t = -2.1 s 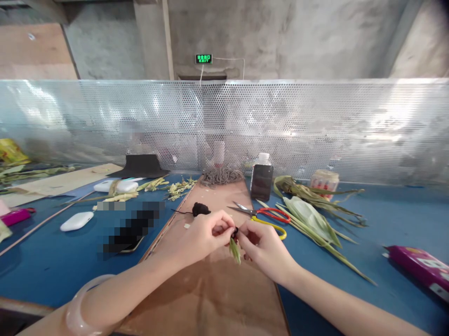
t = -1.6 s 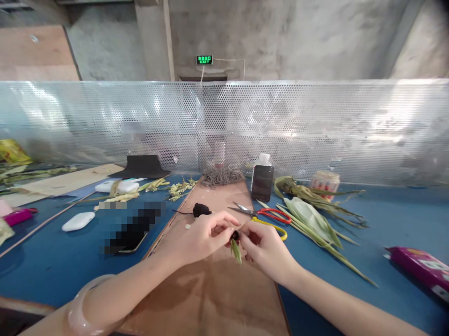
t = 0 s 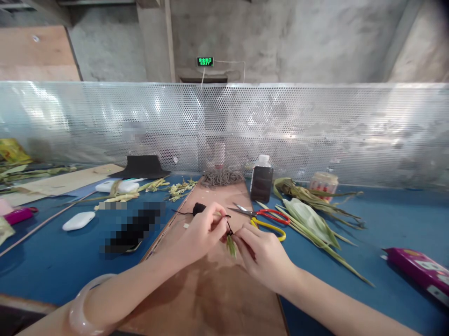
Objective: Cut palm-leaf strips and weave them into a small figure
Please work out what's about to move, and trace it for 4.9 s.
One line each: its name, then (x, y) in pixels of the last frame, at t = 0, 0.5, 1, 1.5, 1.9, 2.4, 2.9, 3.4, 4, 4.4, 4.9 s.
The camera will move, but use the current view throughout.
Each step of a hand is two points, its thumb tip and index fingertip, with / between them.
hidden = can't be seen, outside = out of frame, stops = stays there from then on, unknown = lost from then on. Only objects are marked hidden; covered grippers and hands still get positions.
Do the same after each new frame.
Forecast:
small green palm-leaf figure: (231, 245) (232, 244) (229, 241) (228, 238) (235, 238) (225, 267) (228, 267) (229, 242) (225, 234) (225, 233) (223, 236)
short piece of black string: (229, 230) (228, 226) (225, 222) (224, 220) (237, 227) (225, 253) (226, 253) (227, 234) stops
left hand: (226, 221)/(225, 220) (223, 219)/(220, 212) (222, 215)/(216, 211) (222, 210)/(217, 209) (222, 212)/(221, 208) (236, 247)/(219, 252) (231, 247)/(222, 259) (227, 221)/(221, 240) (224, 216)/(224, 231) (224, 213)/(221, 234) (224, 212)/(226, 231)
right hand: (239, 240)/(238, 251) (239, 241)/(235, 250) (242, 242)/(245, 258) (239, 244)/(244, 255) (243, 242)/(244, 249) (233, 253)/(232, 262) (236, 250)/(235, 260) (244, 247)/(242, 261) (245, 249)/(245, 263) (243, 248)/(244, 261) (239, 246)/(240, 248)

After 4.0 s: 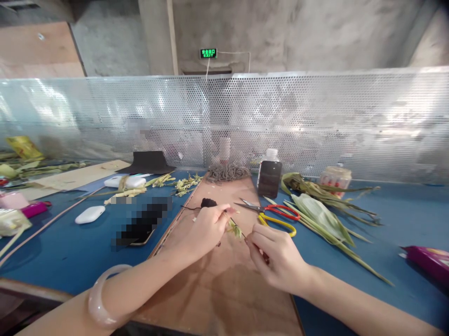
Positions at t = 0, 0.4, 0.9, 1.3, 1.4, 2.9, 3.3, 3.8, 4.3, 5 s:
small green palm-leaf figure: (234, 229) (234, 228) (232, 231) (234, 248) (233, 249) (242, 223) (242, 235) (253, 240) (241, 234) (245, 241)
short piece of black string: (238, 227) (237, 226) (236, 227) (235, 234) (235, 235) (240, 217) (237, 224) (238, 216) (240, 217) (241, 227)
left hand: (233, 210)/(233, 226) (232, 207)/(230, 228) (234, 207)/(234, 225) (237, 220)/(234, 234) (238, 221)/(234, 235) (237, 209)/(232, 217) (241, 210)/(237, 222) (249, 224)/(244, 221) (240, 215)/(240, 216) (241, 224)/(241, 221)
right hand: (255, 244)/(255, 258) (252, 243)/(254, 255) (248, 241)/(249, 243) (239, 239)/(244, 245) (241, 239)/(244, 248) (248, 217)/(244, 227) (246, 221)/(244, 228) (247, 217)/(246, 225) (243, 219)/(242, 225) (248, 224)/(243, 228)

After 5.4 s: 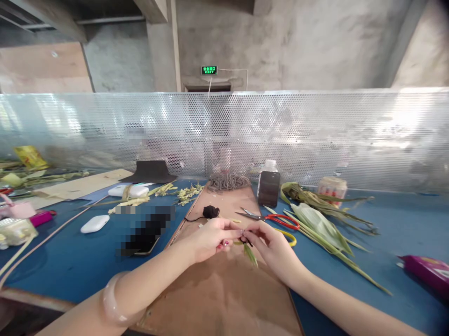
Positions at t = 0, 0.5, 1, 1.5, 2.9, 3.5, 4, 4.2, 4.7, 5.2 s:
small green palm-leaf figure: (250, 252) (251, 255) (242, 260) (242, 251) (243, 243) (241, 242) (241, 241) (241, 240) (243, 242) (247, 243)
short piece of black string: (245, 240) (248, 239) (239, 245) (238, 237) (239, 231) (241, 236) (241, 234) (242, 234) (244, 235) (244, 231)
left hand: (244, 233)/(244, 233) (248, 238)/(247, 239) (248, 236)/(242, 239) (244, 227)/(237, 233) stops
right hand: (246, 233)/(243, 235) (246, 232)/(245, 225) (241, 236)/(239, 228) (242, 234)/(234, 235) (246, 238)/(239, 237) (249, 236)/(242, 241) (250, 238)/(246, 243) (248, 237)/(242, 241) (250, 235)/(246, 243) (249, 228)/(245, 234)

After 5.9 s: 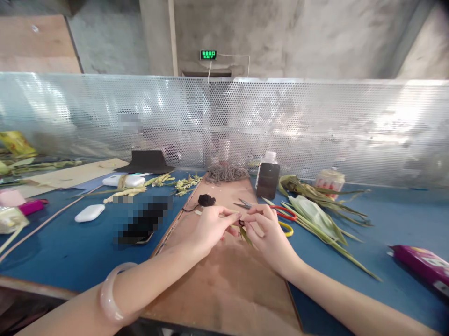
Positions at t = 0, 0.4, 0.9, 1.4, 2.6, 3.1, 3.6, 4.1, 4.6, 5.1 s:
left hand: (244, 215)/(242, 219) (243, 215)/(244, 220) (243, 214)/(242, 219) (242, 215)/(242, 222) (232, 213)/(230, 220) (243, 217)/(239, 226) (246, 220)/(246, 226) (246, 221)/(249, 218) (244, 225)/(242, 227) (240, 221)/(236, 223)
right hand: (247, 223)/(242, 224) (252, 225)/(246, 229) (251, 225)/(245, 226) (249, 225)/(243, 227) (248, 232)/(241, 238) (244, 230)/(241, 235) (244, 228)/(239, 234) (247, 224)/(242, 229) (247, 227)/(248, 229) (246, 228)/(245, 223)

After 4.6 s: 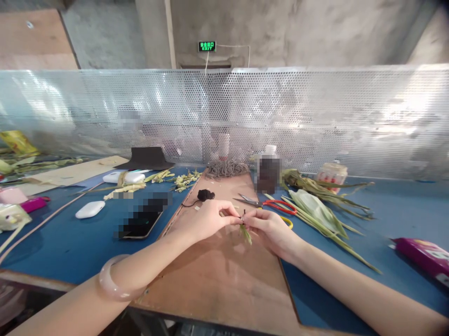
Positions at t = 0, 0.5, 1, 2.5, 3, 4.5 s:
small green palm-leaf figure: (246, 233) (244, 234) (242, 230) (242, 223) (238, 227) (235, 223)
short piece of black string: (243, 219) (239, 221) (239, 221) (240, 216) (235, 219) (231, 216)
left hand: (241, 219)/(239, 221) (237, 215)/(234, 217) (235, 213)/(230, 215) (231, 205)/(225, 209) (233, 202)/(229, 209) (228, 223)/(243, 212)

